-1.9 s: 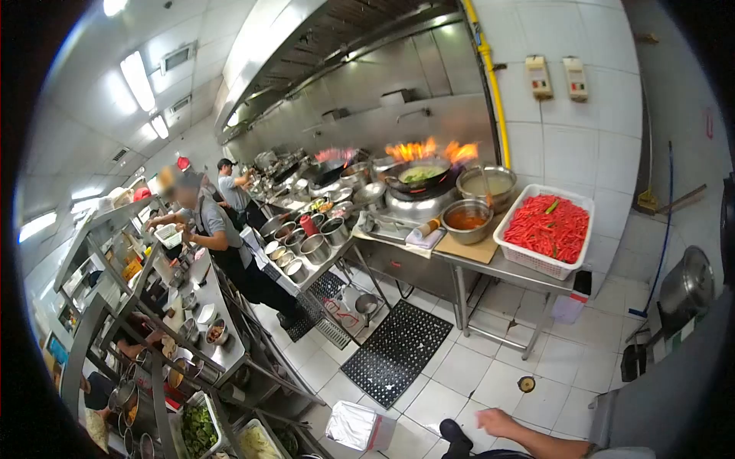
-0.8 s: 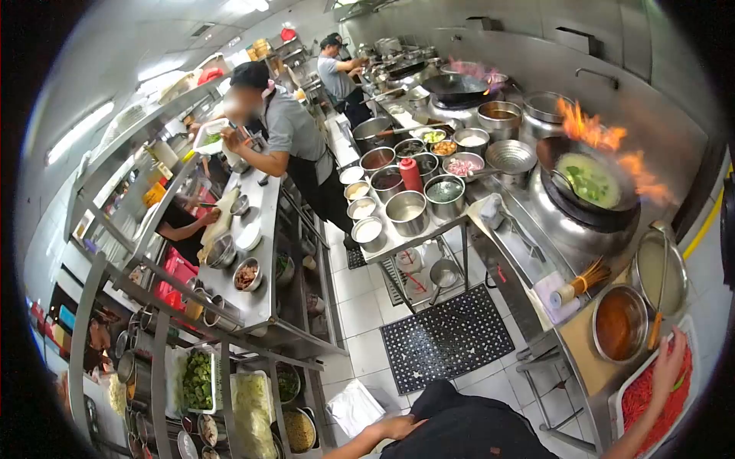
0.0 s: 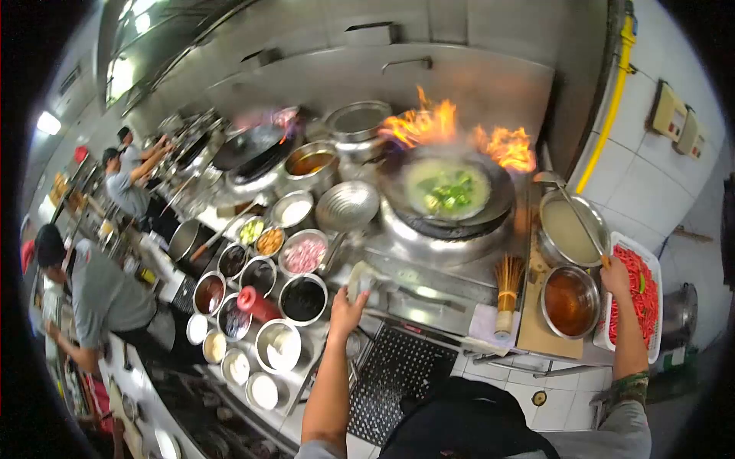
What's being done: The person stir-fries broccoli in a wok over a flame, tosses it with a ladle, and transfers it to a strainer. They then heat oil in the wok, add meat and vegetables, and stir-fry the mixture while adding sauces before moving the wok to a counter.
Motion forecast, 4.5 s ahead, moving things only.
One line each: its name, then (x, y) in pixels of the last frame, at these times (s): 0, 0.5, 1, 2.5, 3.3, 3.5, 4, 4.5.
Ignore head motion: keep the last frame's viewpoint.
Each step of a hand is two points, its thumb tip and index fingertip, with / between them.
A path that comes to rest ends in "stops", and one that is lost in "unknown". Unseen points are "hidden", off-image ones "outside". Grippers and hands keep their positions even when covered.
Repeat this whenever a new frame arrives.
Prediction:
long steel ladle with wooden handle: (578, 218) (514, 208) (487, 196) (470, 183) (479, 194) stops
gray cloth: (359, 282) (364, 289) (364, 306) (345, 286) (374, 248) (382, 257) (378, 251) (368, 274)
left hand: (366, 295)/(346, 290) (382, 283)/(367, 276) (366, 287)/(366, 283) (342, 268)/(343, 258) (361, 241)/(361, 236) (362, 248)/(358, 242) (354, 247)/(352, 239) (351, 252)/(364, 250)
right hand: (605, 270)/(609, 265) (564, 251)/(562, 231) (493, 222)/(493, 218) (507, 222)/(502, 201) (371, 241)/(381, 224) (368, 246)/(374, 232) (354, 250)/(357, 232) (362, 271)/(353, 238)

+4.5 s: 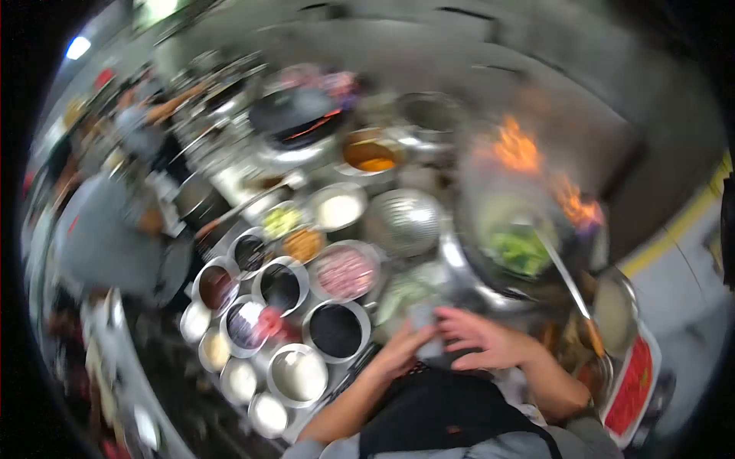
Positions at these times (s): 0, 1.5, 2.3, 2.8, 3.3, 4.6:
black wok: (523, 235) (523, 235) (523, 235) (523, 235) (524, 234) (487, 228)
long steel ladle with wooden handle: (560, 273) (571, 288) (556, 282) (542, 293) (547, 284) (522, 152)
gray cloth: (430, 333) (420, 343) (432, 346) (501, 300) (499, 297) (430, 313)
broccoli florets: (518, 249) (518, 249) (518, 249) (518, 249) (518, 249) (454, 238)
left hand: (433, 325)/(438, 312) (429, 332)/(431, 330) (438, 330)/(442, 332) (505, 270)/(511, 290) (510, 283)/(507, 285) (427, 291)/(454, 297)
right hand: (454, 367)/(441, 311) (601, 353)/(606, 332) (577, 341)/(572, 334) (572, 374)/(577, 352) (572, 354)/(580, 332) (577, 176)/(558, 162)

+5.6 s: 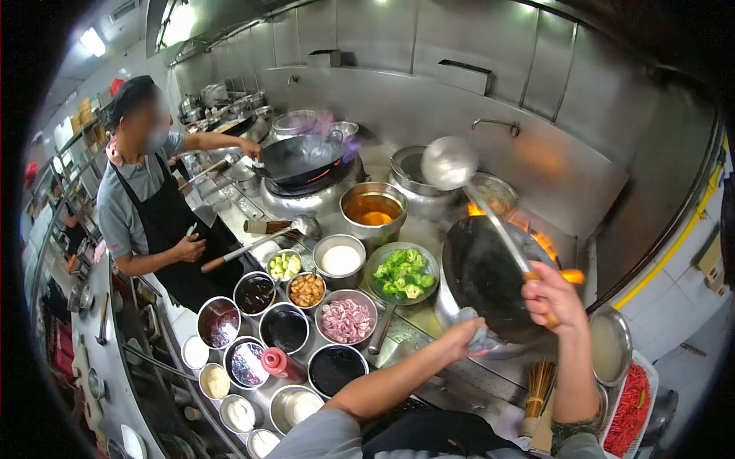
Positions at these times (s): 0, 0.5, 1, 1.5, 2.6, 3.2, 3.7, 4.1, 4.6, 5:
long steel ladle with wooden handle: (496, 224) (411, 226) (486, 249) (577, 295) (393, 418) outside outside (479, 409) (562, 315) (528, 274)
gray cloth: (477, 333) (431, 360) (407, 366) stops
left hand: (487, 323)/(488, 325) (440, 352)/(432, 347) (422, 366)/(400, 347) (437, 369)/(416, 340) outside/(365, 458) outside (336, 458)/(297, 443) (389, 448)/(363, 425) (476, 411)/(471, 385) (447, 405)/(440, 383)
right hand: (530, 286)/(526, 262) (427, 268)/(429, 252) (519, 302)/(513, 292) (587, 361)/(594, 336) (480, 455)/(461, 427) outside outside (535, 448)/(508, 427) (562, 359)/(563, 339) (541, 349)/(549, 316)

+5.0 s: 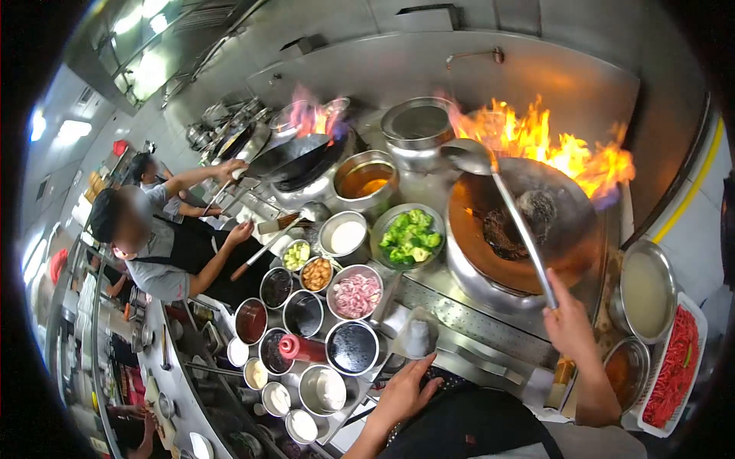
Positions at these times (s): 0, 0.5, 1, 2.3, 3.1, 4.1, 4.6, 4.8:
long steel ladle with wooden handle: (517, 220) (365, 270) (363, 273) (377, 272) (372, 273) stops
left hand: (439, 380)/(431, 356) (359, 386)/(350, 366) (359, 384)/(352, 363) (378, 391)/(368, 372) (373, 385)/(365, 366) (366, 381)/(360, 363) (360, 379)/(355, 361) (363, 375)/(357, 355)
right hand: (546, 313)/(551, 271) (389, 308)/(388, 283) (389, 314)/(389, 289) (400, 312)/(397, 285) (394, 316)/(394, 289) (388, 314)/(388, 289) (385, 314)/(386, 292) (406, 314)/(397, 293)

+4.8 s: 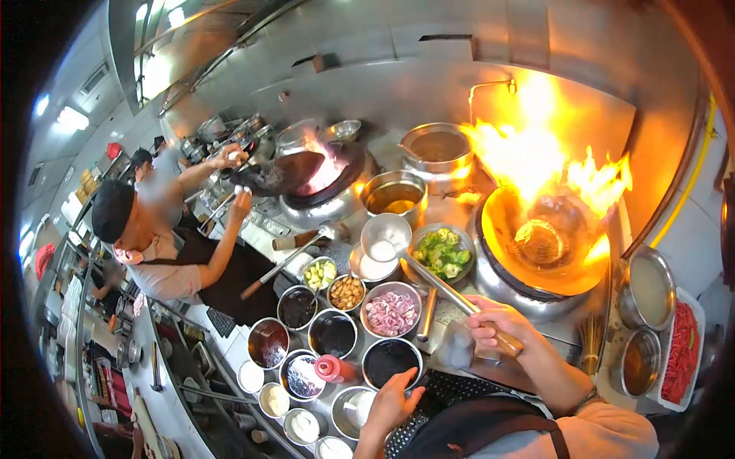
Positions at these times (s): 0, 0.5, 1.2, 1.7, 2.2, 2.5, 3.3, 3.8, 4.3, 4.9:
long steel ladle with wooden handle: (436, 282) (580, 263) (585, 262) (583, 262) (576, 269) (577, 275) (605, 281) (587, 279) (610, 279) (585, 275)
perforated steel strainer: (440, 254) (440, 254) (440, 254) (440, 256) (438, 258) (453, 270) (438, 271) (449, 263) (446, 263) (452, 269)
broccoli florets: (442, 254) (442, 254) (442, 254) (441, 256) (439, 258) (453, 269) (437, 268) (447, 261) (444, 261) (447, 266)
left hand: (423, 388)/(413, 370) (522, 354)/(519, 329) (556, 323)/(551, 301) (441, 337)/(422, 326) (449, 298)/(452, 305) (464, 327)/(460, 335) (446, 370)/(440, 367) (449, 373)/(446, 368) (450, 370)/(447, 364) (454, 376)/(450, 372)
right hand: (477, 318)/(463, 300) (589, 313)/(587, 291) (599, 303)/(595, 287) (596, 304)/(594, 287) (584, 309)/(583, 293) (588, 310)/(585, 296) (611, 330)/(610, 307) (601, 311)/(591, 300) (613, 331)/(615, 308) (599, 310)/(593, 299)

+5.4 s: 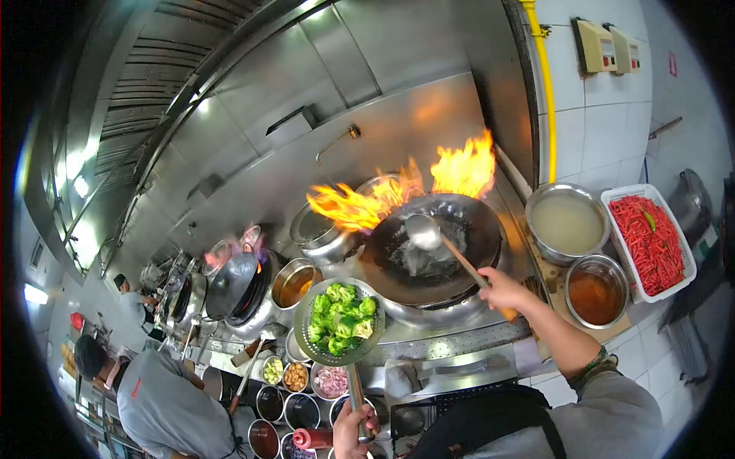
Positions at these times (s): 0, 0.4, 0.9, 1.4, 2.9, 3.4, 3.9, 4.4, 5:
long steel ladle with wooden handle: (459, 257) (481, 272) (486, 258) (488, 249) (615, 343) (584, 310) (486, 239) (487, 245) (482, 265)
gray cloth: (401, 380) (401, 380) (401, 380) (401, 380) (401, 380) (385, 374) (427, 318) (437, 311) (441, 334)
perforated steel strainer: (340, 321) (353, 285) (395, 244) (403, 228) (351, 318) stops
broccoli florets: (341, 319) (354, 284) (395, 245) (433, 249) (433, 249) (433, 249) (433, 249) (429, 264) (423, 230)
left hand: (365, 409)/(363, 403) (370, 373)/(368, 370) (398, 295)/(395, 298) (378, 302)/(364, 279) (405, 373)/(380, 364) (401, 376)/(395, 369) (403, 302)/(426, 304) (430, 300)/(435, 299) (439, 322)/(443, 319)
right hand: (487, 292)/(484, 271) (508, 299)/(501, 285) (513, 299)/(508, 278) (534, 297)/(520, 267) (604, 397)/(618, 376) (603, 375)/(601, 354) (497, 275)/(498, 261) (539, 274)/(524, 249) (542, 276)/(520, 262)

